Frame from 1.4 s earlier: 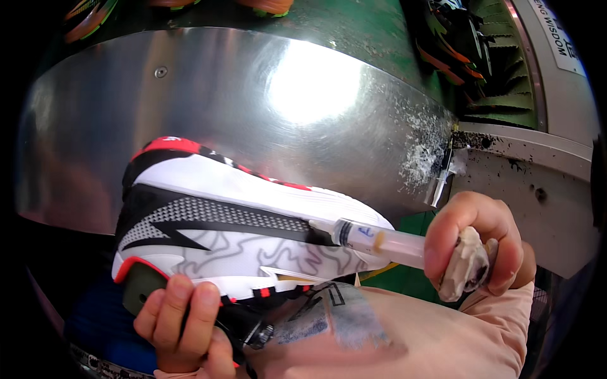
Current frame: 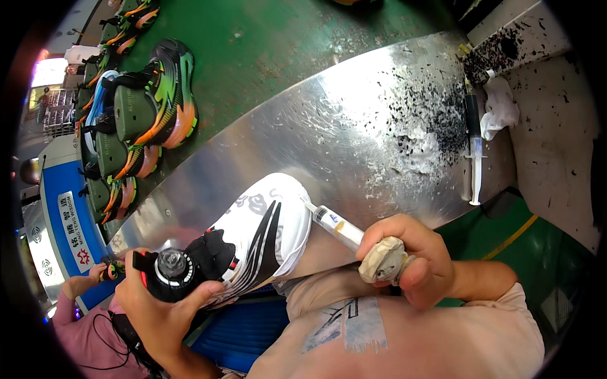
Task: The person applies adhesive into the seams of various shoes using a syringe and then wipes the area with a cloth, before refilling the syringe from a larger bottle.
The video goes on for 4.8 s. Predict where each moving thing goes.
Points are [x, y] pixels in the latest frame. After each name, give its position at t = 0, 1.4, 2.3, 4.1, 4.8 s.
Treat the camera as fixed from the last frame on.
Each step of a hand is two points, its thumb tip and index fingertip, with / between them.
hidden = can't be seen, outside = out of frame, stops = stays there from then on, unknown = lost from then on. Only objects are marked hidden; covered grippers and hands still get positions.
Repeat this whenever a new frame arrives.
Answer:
white sneaker with black and red trim: [242, 242] outside stops
black, green and orange sneaker: [159, 99] [155, 285] [145, 291] [222, 268] [223, 273]
clear syringe with padded plunger: [351, 237] [415, 148] [408, 155] [222, 283] [215, 327]
left hand: [220, 284]/[158, 259] [164, 289]/[129, 256] [158, 302]/[129, 270] [234, 331]/[236, 323] [240, 330]/[242, 321]
right hand: [415, 275]/[354, 241] [402, 176]/[391, 149] [387, 173]/[385, 152] [173, 332]/[208, 294] [151, 360]/[211, 332]

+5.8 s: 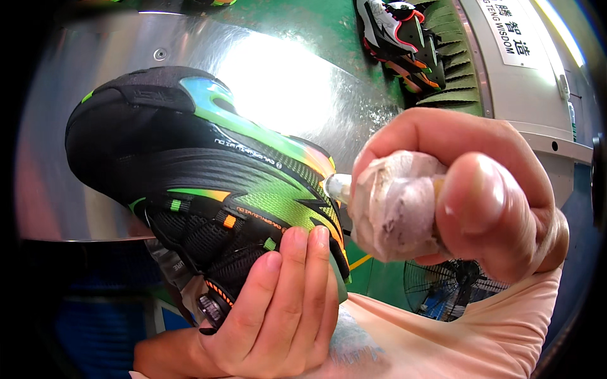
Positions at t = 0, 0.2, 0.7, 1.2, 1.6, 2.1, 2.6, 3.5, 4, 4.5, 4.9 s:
black, green and orange sneaker: [204, 180] [204, 179] [249, 193] [355, 149] [369, 130] [336, 136] [300, 156] [285, 216] [207, 223] [171, 225] [184, 234]
clear syringe with padded plunger: [384, 199] [385, 220] [407, 213] [389, 184] [408, 167] [407, 163] [365, 162] stops
syringe of black adhesive: hidden hidden [403, 164] [403, 164] [403, 164] [403, 164] [404, 162] [418, 181] [342, 128] [290, 141] [344, 192]
left hand: [306, 288]/[304, 268] [303, 291]/[335, 267] [318, 281]/[318, 271] [350, 186]/[366, 160] [371, 130]/[375, 80] [360, 89]/[335, 31] [239, 154]/[372, 17] [278, 289]/[278, 278] [261, 314]/[268, 301] [287, 346]/[285, 332] [249, 337]/[254, 320]
right hand: [484, 131]/[374, 161] [523, 172]/[380, 179] [499, 213]/[411, 216] [448, 181]/[390, 187] [443, 188]/[400, 173] [430, 207]/[411, 177] [398, 174]/[407, 165] [434, 192]/[419, 171] [530, 82]/[403, 102] [560, 73]/[307, 114] [551, 169]/[367, 189]

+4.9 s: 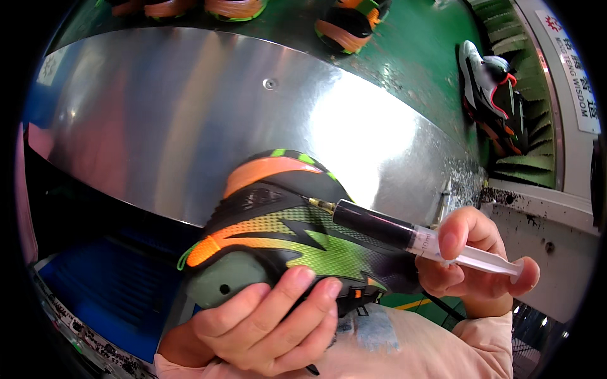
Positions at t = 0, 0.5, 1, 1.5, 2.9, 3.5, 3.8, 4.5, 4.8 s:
black, green and orange sneaker: [294, 237] [309, 243] [354, 239] [377, 208] [413, 242] [413, 250] [397, 246] [388, 257] [392, 255]
syringe of black adhesive: [417, 241] [463, 294] [473, 284] [458, 243] [455, 283] [431, 310] [497, 279] [487, 213] [486, 209]
left hand: [311, 322]/[322, 311] [297, 313]/[304, 311] [344, 296]/[351, 279] [366, 234]/[412, 152] [429, 275]/[425, 257] [433, 271]/[426, 261] [414, 273]/[395, 252] [390, 337]/[354, 329] [394, 337]/[367, 333]

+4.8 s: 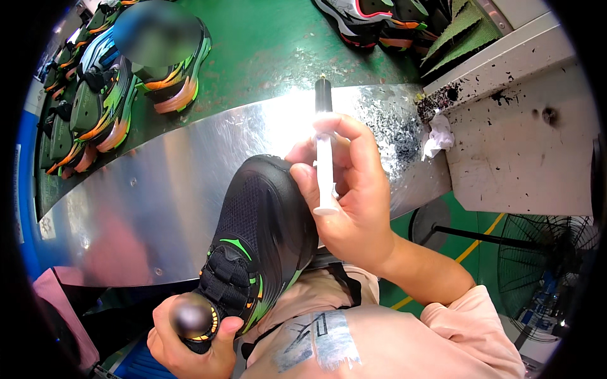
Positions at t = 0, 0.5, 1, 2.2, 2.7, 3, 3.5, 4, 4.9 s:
black, green and orange sneaker: [254, 248] [244, 249] [258, 221] [313, 6] stops
black, green and orange sneaker: [175, 71] [175, 71] [175, 71] [178, 58] [146, 201] [133, 201] [187, 271] [174, 272] [184, 283]
syringe of black adhesive: [324, 147] [316, 137] [358, 119] [423, 150] [408, 162] [416, 166] [347, 171] [102, 250] [155, 287]
left hand: [246, 329]/[192, 317] [220, 305]/[174, 292] [250, 267]/[187, 249] [172, 47]/[158, 44] [128, 261]/[103, 239] [103, 265]/[71, 191] [137, 309]/[138, 312] [152, 323]/[153, 326] [157, 335]/[160, 335]
right hand: [293, 169]/[314, 116] [293, 163]/[309, 109] [333, 140]/[355, 98] [431, 193]/[416, 140] [420, 193]/[402, 148] [428, 195]/[410, 150] [487, 193]/[359, 146] [36, 177]/[89, 244] [64, 319]/[154, 293]

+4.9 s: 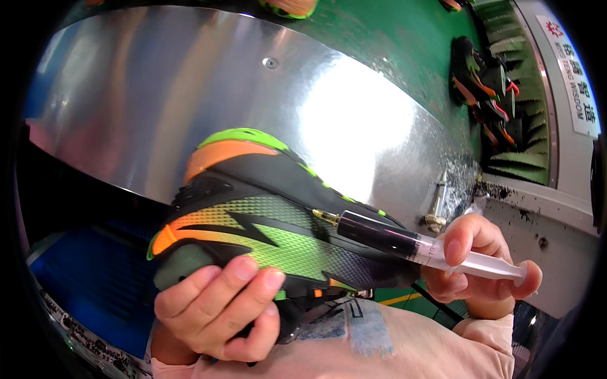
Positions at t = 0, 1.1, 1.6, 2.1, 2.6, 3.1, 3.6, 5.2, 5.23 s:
black, green and orange sneaker: [275, 227] [412, 193] [422, 187] [457, 211] [470, 237] [459, 244] [496, 232] [306, 211] [305, 213]
clear syringe with padded plunger: [438, 204] [438, 204] [438, 204] [438, 204] [438, 204] [438, 204] [438, 204] [420, 216] [421, 220]
syringe of black adhesive: [422, 249] [447, 238] [458, 223] [465, 232] [442, 272] [452, 273] [475, 216] hidden hidden
left hand: [263, 311]/[262, 310] [299, 236]/[359, 137] [377, 254]/[383, 142] [420, 273]/[425, 241] [417, 263]/[425, 227] [410, 239]/[401, 186] [407, 249]/[488, 148] [349, 316]/[363, 300] [347, 317]/[361, 302]
right hand: [563, 263]/[436, 257] [513, 255]/[462, 231] [496, 249]/[435, 219] [500, 269]/[445, 230] [439, 343]/[427, 268] [440, 339]/[448, 271] [447, 251]/[469, 219] [522, 251]/[420, 214] [520, 255]/[422, 220]

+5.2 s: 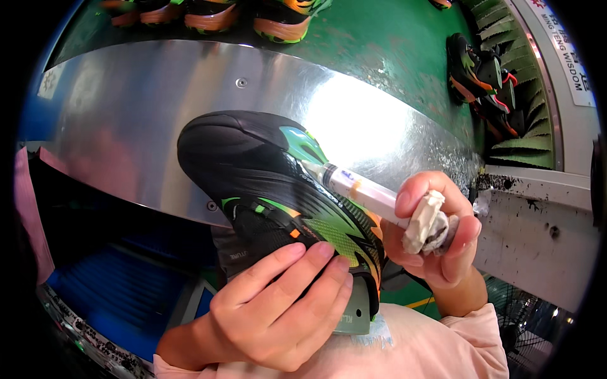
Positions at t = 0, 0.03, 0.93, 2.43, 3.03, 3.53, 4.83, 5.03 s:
black, green and orange sneaker: [285, 204] [284, 205] [302, 220] [293, 205] [352, 217] [419, 199] [477, 88] [477, 82]
clear syringe with padded plunger: [379, 199] [381, 203] [431, 257] [399, 265] [436, 263] [451, 230] [449, 205] [444, 205]
left hand: [324, 299]/[337, 284] [322, 300]/[336, 286] [300, 309]/[315, 302] [323, 313]/[335, 299] [349, 294]/[357, 264] [393, 222]/[442, 147] [485, 61]/[488, 70] [480, 56]/[495, 75]
right hand: [489, 224]/[380, 197] [490, 230]/[384, 203] [524, 234]/[441, 252] [466, 301]/[428, 240] [499, 294]/[440, 279] [481, 261]/[440, 238] [440, 232]/[453, 213] [435, 235]/[446, 215]

